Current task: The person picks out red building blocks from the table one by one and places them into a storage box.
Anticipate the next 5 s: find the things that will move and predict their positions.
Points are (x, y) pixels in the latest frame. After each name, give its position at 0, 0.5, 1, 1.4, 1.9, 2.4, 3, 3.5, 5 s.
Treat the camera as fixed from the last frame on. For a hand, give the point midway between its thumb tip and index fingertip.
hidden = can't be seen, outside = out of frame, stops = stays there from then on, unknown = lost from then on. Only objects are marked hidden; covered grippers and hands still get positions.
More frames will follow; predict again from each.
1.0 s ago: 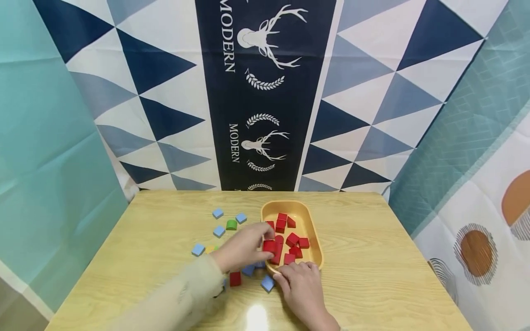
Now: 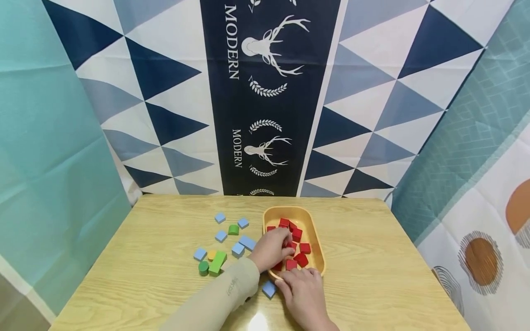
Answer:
red square block: (236, 283) (236, 283) (237, 282) (249, 264) (275, 238) (284, 235) (287, 234) hidden hidden
left hand: (300, 246) (263, 263) (247, 288) (259, 269) (287, 242) (296, 239) (297, 235) (296, 240) (297, 240)

